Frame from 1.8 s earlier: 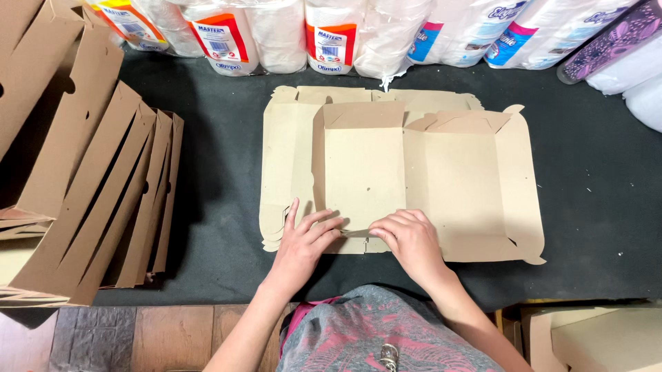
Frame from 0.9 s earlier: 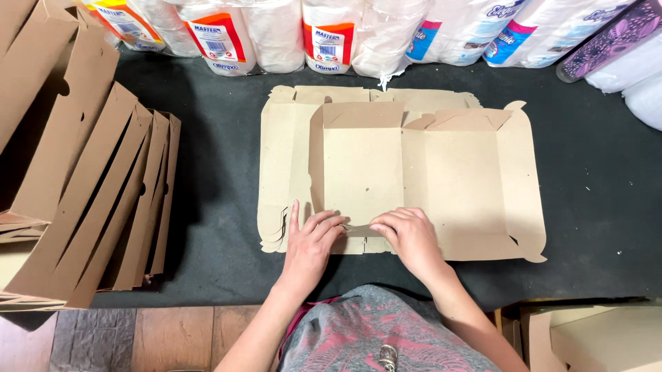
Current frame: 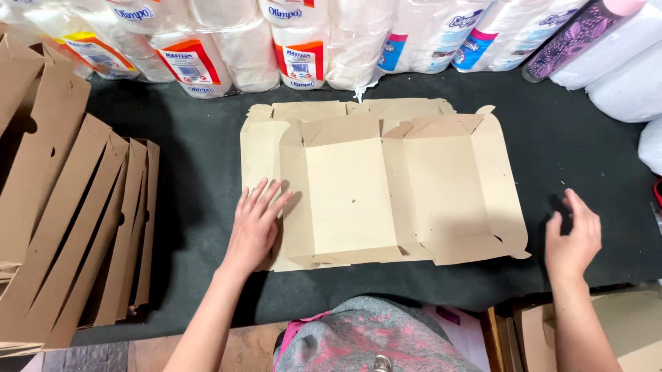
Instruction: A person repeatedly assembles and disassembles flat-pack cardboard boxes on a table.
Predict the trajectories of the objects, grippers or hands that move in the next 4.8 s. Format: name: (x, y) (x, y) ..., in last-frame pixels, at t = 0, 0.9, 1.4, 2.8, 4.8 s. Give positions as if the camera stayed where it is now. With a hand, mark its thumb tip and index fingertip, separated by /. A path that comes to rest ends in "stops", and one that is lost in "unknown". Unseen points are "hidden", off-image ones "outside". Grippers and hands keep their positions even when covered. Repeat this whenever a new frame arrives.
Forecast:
brown cardboard clamshell box: (391, 188) (373, 177) (364, 186) (362, 178) (365, 167)
left hand: (263, 218)/(288, 193) (253, 191)/(250, 192) (273, 223)/(238, 191) (287, 160)/(243, 124) (383, 244)/(373, 194)
right hand: (563, 215)/(569, 190) (502, 149)/(498, 144) (428, 213)/(444, 179) (369, 164)/(380, 138) unknown

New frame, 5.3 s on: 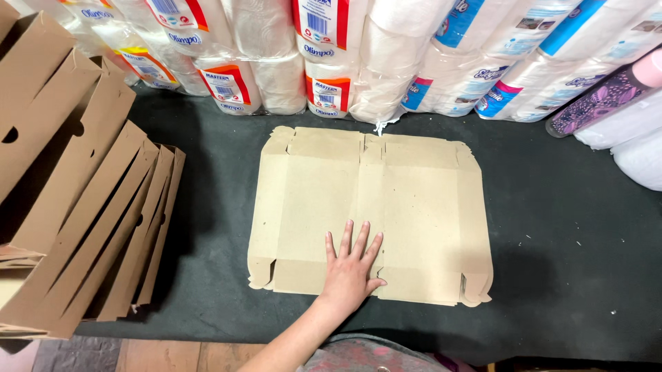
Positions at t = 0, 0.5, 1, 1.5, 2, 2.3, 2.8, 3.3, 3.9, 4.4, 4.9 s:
brown cardboard clamshell box: hidden (462, 193) (387, 216) (355, 206) (340, 206) (336, 202) (337, 205) (337, 206) (325, 205) (340, 203) (337, 196)
left hand: (385, 285)/(381, 235) (383, 261)/(369, 216) (371, 256)/(360, 221) (358, 283)/(348, 224) (351, 270)/(349, 232) (337, 277)/(329, 230) (337, 282)/(326, 229) (343, 276)/(334, 236) (249, 248)/(232, 226) (237, 243)/(241, 226) (371, 293)/(386, 268)

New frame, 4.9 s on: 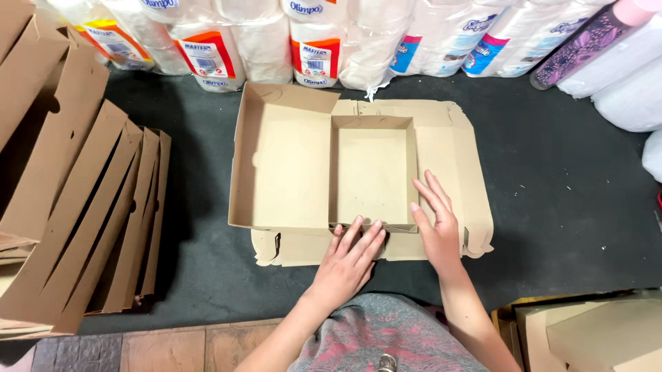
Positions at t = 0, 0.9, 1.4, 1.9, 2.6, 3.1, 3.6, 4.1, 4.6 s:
left hand: (372, 259)/(384, 232) (374, 253)/(385, 223) (380, 227)/(386, 223) (378, 221)/(383, 220) (339, 247)/(348, 233) (334, 224)/(346, 217) (336, 223)/(347, 223) (339, 223)/(348, 226) (334, 223)/(340, 223)
right hand: (413, 205)/(413, 183) (399, 231)/(398, 231) (397, 232)/(397, 231) (414, 233)/(412, 232) (382, 224)/(396, 236) (371, 221)/(388, 228) (373, 221)/(387, 227) (374, 219)/(386, 223) (373, 217)/(385, 221)

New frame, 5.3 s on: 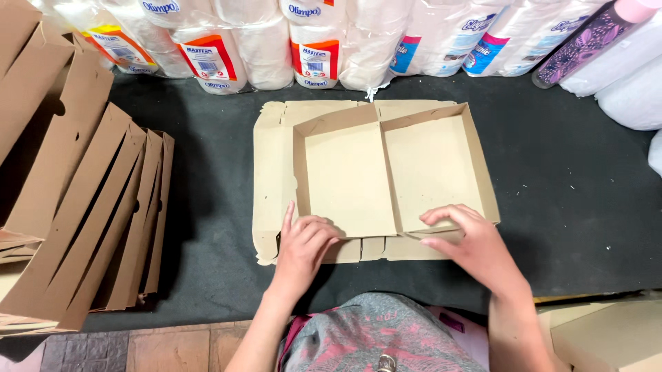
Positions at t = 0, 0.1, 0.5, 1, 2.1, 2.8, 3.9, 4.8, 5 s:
brown cardboard clamshell box: (390, 176) (400, 168) (398, 164) (398, 164) (409, 176) (355, 185) (361, 175) (368, 175) (368, 175)
left hand: (341, 236)/(340, 235) (357, 236)/(355, 235) (341, 237)/(336, 235) (342, 234)/(339, 234) (316, 210)/(311, 215) (401, 258)/(412, 253) (404, 230)/(403, 232) (412, 229)/(405, 232) (411, 227)/(404, 230)
right hand: (420, 241)/(424, 226) (391, 251)/(392, 230) (370, 227)/(368, 225) (366, 226)/(365, 226) (469, 239)/(473, 225) (446, 209)/(449, 190) (427, 234)/(428, 232) (421, 234)/(420, 233) (429, 230)/(429, 230)

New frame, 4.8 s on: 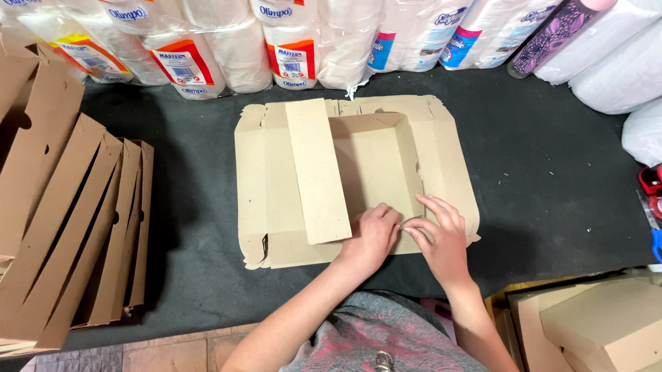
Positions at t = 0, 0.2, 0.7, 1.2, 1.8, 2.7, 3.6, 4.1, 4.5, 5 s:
brown cardboard clamshell box: (352, 174) (351, 174) (356, 171) (347, 172) (357, 166) (364, 157) (362, 155) (365, 155) (368, 153) (384, 159)
left hand: (398, 225)/(392, 228) (397, 222)/(390, 226) (392, 232)/(393, 219) (340, 244)/(350, 233) (307, 230)/(309, 225) (343, 219)/(343, 220) (332, 222)/(350, 215) (336, 220)/(350, 216) (329, 221)/(344, 210) (319, 227)/(327, 223)
right hand: (406, 229)/(406, 228) (414, 225)/(414, 225) (398, 233)/(400, 215) (378, 224)/(376, 222) (416, 215)/(411, 214) (371, 222)/(365, 216) (366, 218)/(361, 217) (362, 220)/(357, 220) (373, 214)/(365, 212) (371, 228)/(367, 225)

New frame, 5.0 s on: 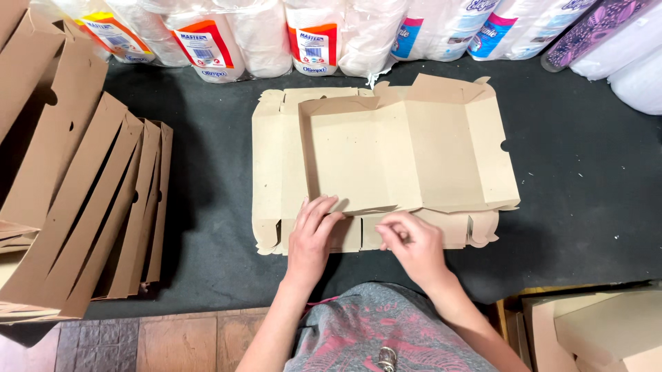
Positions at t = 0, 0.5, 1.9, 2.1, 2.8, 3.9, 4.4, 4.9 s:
brown cardboard clamshell box: (403, 153) (400, 154) (403, 153) (402, 153) (403, 153) (402, 156) (417, 187) (380, 165)
left hand: (332, 219)/(341, 215) (328, 216)/(331, 215) (333, 217)/(332, 214) (333, 214)/(332, 213) (336, 214)/(335, 213) (299, 195)/(318, 198) (259, 211)/(249, 215) (265, 126)/(260, 116)
right hand: (386, 224)/(382, 220) (358, 209)/(349, 209) (359, 209)/(349, 208) (360, 208)/(350, 207) (363, 207)/(354, 207) (504, 222)/(524, 194) (604, 183)/(628, 183) (512, 80)/(526, 60)

